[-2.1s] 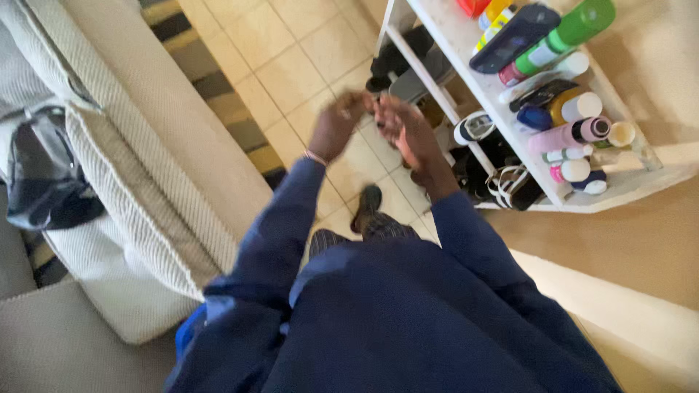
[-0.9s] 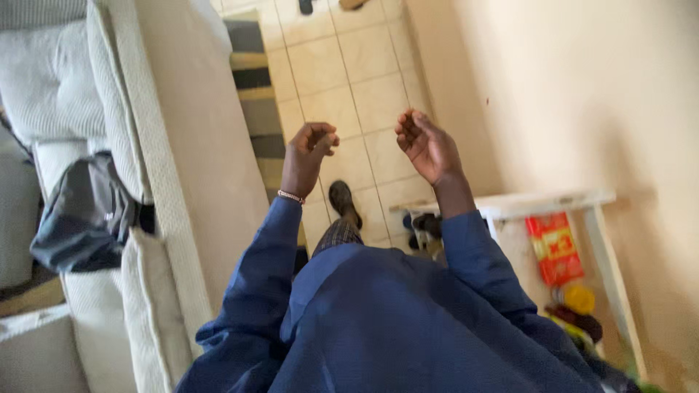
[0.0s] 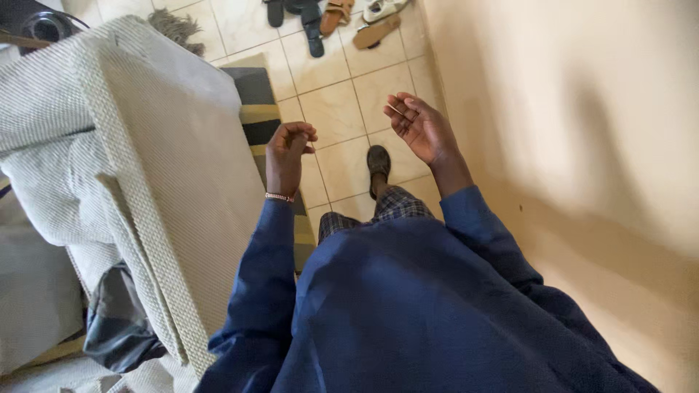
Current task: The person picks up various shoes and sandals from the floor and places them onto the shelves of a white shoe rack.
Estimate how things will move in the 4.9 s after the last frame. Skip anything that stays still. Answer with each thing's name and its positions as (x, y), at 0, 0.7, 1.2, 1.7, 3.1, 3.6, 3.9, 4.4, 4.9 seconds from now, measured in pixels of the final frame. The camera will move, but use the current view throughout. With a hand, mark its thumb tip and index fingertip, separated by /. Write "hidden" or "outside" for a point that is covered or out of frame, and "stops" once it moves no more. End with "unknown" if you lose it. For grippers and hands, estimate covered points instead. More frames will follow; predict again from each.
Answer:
cream lace-up sneaker: (384, 9) (384, 9) (384, 9) (384, 9) outside (422, 155) (404, 279) (382, 369) outside
left hand: (304, 133)/(308, 129) (291, 101)/(295, 98) (296, 63)/(303, 62) (315, 9)/(317, 14) outside (414, 132)/(409, 156) (406, 270)/(393, 275) (401, 392)/(384, 377) outside
right hand: (410, 101)/(400, 98) (406, 58)/(397, 57) (402, 44)/(396, 45) (388, 10)/(392, 17) outside (378, 153)/(387, 154) (377, 283)/(382, 283) outside outside

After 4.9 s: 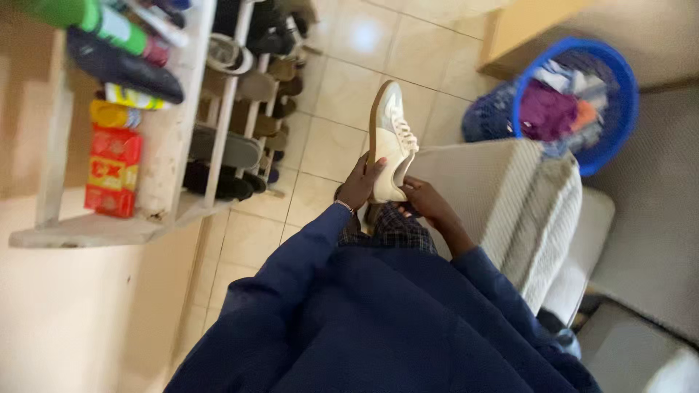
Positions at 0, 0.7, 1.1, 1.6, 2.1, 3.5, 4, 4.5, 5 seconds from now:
cream lace-up sneaker: (391, 140) (284, 112) (251, 130) (256, 147) stops
dark blue lotion bottle: (124, 68) (124, 68) (124, 68) (124, 68) (124, 68) (182, 127) (226, 139) (212, 161) (224, 162)
dark blue oval bottle cap: (408, 206) hidden hidden hidden hidden (212, 201) (192, 213) (199, 200) (197, 199)
left hand: (379, 166)/(371, 158) (304, 129)/(299, 139) (261, 143)/(264, 144) (288, 82)/(286, 77) (269, 67)/(262, 63) (224, 203)/(208, 196) (208, 206)/(205, 205) (216, 195)/(207, 206) (211, 198)/(204, 205)
right hand: (400, 187)/(391, 188) (326, 105)/(320, 93) (350, 73)/(358, 75) (276, 39)/(269, 39) (233, 55)/(222, 62) (175, 114)/(148, 113) (209, 154)/(193, 148) (230, 168)/(195, 164) (244, 167)/(207, 164)

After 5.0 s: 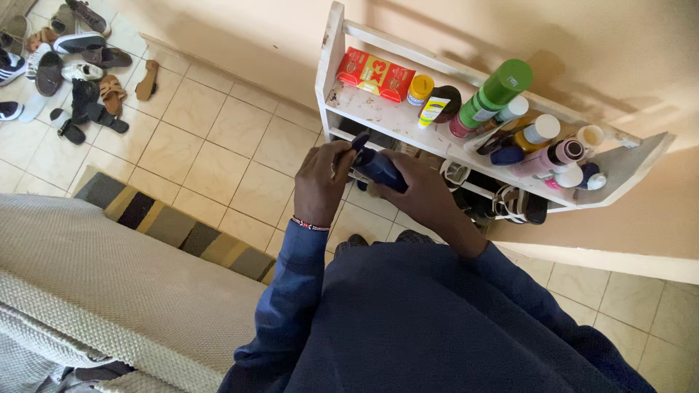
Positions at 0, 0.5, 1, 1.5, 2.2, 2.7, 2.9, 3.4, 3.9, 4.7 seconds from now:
dark blue lotion bottle: (382, 171) (385, 174) (392, 184) (396, 189) (393, 160) (362, 84) (362, 80) (367, 81) (393, 93) (393, 93)
dark blue oval bottle cap: (357, 145) (366, 149) (373, 147) (382, 145) (390, 138) (361, 68) (361, 66) (372, 67) (404, 76) (404, 76)
left hand: (352, 152)/(346, 144) (356, 161)/(360, 141) (361, 163)/(365, 144) (369, 161)/(374, 143) (383, 166)/(374, 128) (358, 91)/(347, 66) (358, 88)/(350, 64) (363, 89)/(356, 66) (362, 121)/(360, 97) (189, 298)/(183, 288)
right hand: (373, 190)/(383, 152) (369, 192)/(384, 151) (373, 192)/(386, 156) (374, 184)/(389, 154) (383, 166)/(392, 141) (390, 149)/(400, 128) (391, 149)/(399, 136) (385, 148)/(390, 138) (364, 147)/(365, 139) (232, 229)/(234, 229)

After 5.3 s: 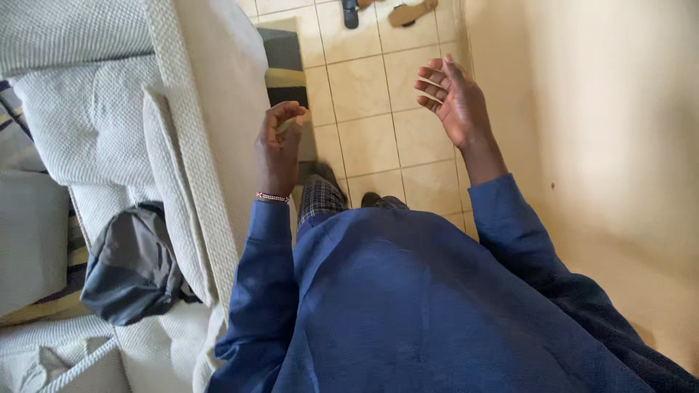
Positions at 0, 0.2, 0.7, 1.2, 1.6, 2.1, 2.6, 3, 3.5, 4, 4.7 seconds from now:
tan strappy flat sandal: outside outside outside outside outside outside outside outside (432, 20) (368, 169) (391, 301)
left hand: (297, 120)/(295, 107) (281, 69)/(282, 60) (273, 18)/(277, 16) outside/(324, 2) outside outside outside outside (429, 10)/(433, 21) (376, 152)/(378, 163) (423, 272)/(410, 256)
right hand: (451, 59)/(433, 66) (417, 38)/(405, 46) (380, 4)/(375, 14) outside/(388, 2) outside outside outside outside (414, 27)/(403, 43) (334, 143)/(320, 136) (367, 266)/(368, 250)

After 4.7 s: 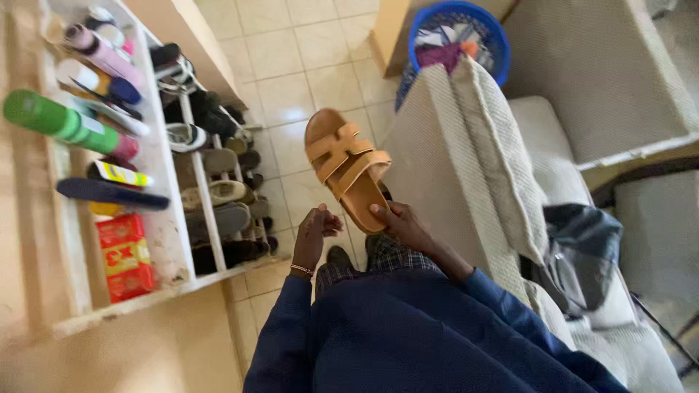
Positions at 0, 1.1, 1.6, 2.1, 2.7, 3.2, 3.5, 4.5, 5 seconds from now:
tan strappy flat sandal: (348, 168) (271, 62) (265, 71) (310, 88) (303, 105) (325, 102) (325, 129) (297, 183) hidden
left hand: (320, 206)/(331, 218) (273, 100)/(275, 109) (313, 114)/(311, 115) (337, 93)/(336, 98) (336, 80)/(336, 86) (343, 84)/(343, 89) (359, 101)/(358, 105) (398, 173)/(395, 176) (485, 218)/(478, 220)
right hand: (378, 206)/(375, 218) (280, 50)/(279, 39) (270, 52)/(280, 45) (319, 65)/(322, 54) (310, 77)/(313, 67) (322, 73)/(323, 66) (328, 103)/(330, 96) (360, 190)/(345, 203) (384, 251)/(381, 262)

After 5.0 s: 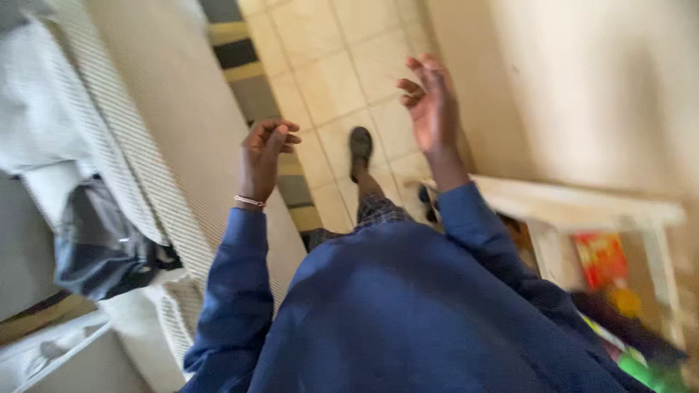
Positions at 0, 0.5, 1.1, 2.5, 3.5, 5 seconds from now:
tan block-heel sandal: outside outside outside hidden outside (397, 223)
left hand: (281, 128)/(287, 127) (240, 86)/(247, 86) (205, 3)/(213, 9) outside outside (408, 198)/(412, 208)
right hand: (429, 71)/(422, 59) (352, 16)/(344, 18) outside unknown

